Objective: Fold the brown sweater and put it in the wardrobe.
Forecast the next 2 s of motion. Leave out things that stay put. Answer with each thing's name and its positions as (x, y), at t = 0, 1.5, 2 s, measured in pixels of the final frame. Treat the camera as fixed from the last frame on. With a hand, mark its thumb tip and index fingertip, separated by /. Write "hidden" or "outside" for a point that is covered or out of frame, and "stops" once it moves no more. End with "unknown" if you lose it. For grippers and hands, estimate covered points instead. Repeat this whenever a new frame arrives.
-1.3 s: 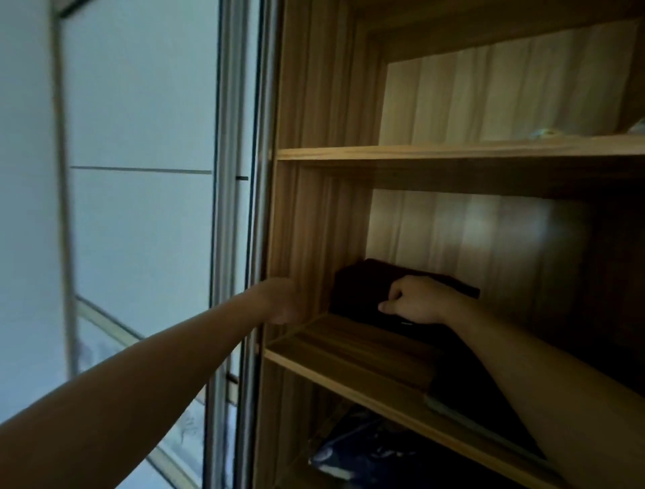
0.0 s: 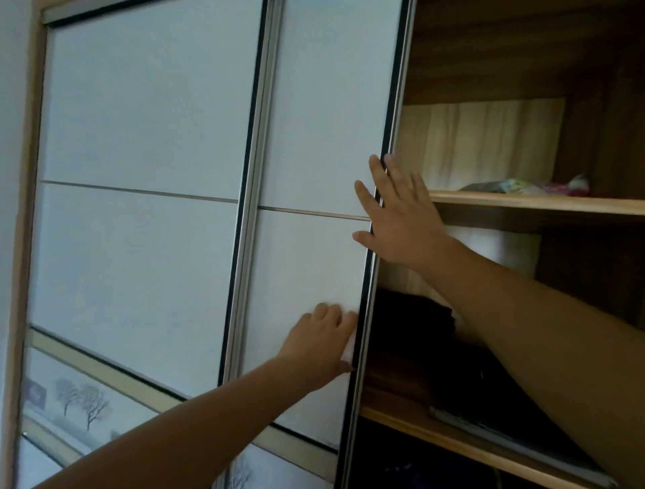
white sliding wardrobe door: (312, 242) (445, 284) (451, 287)
left hand: (353, 363)/(353, 313) (598, 488)/outside outside
right hand: (353, 230)/(360, 178) outside outside

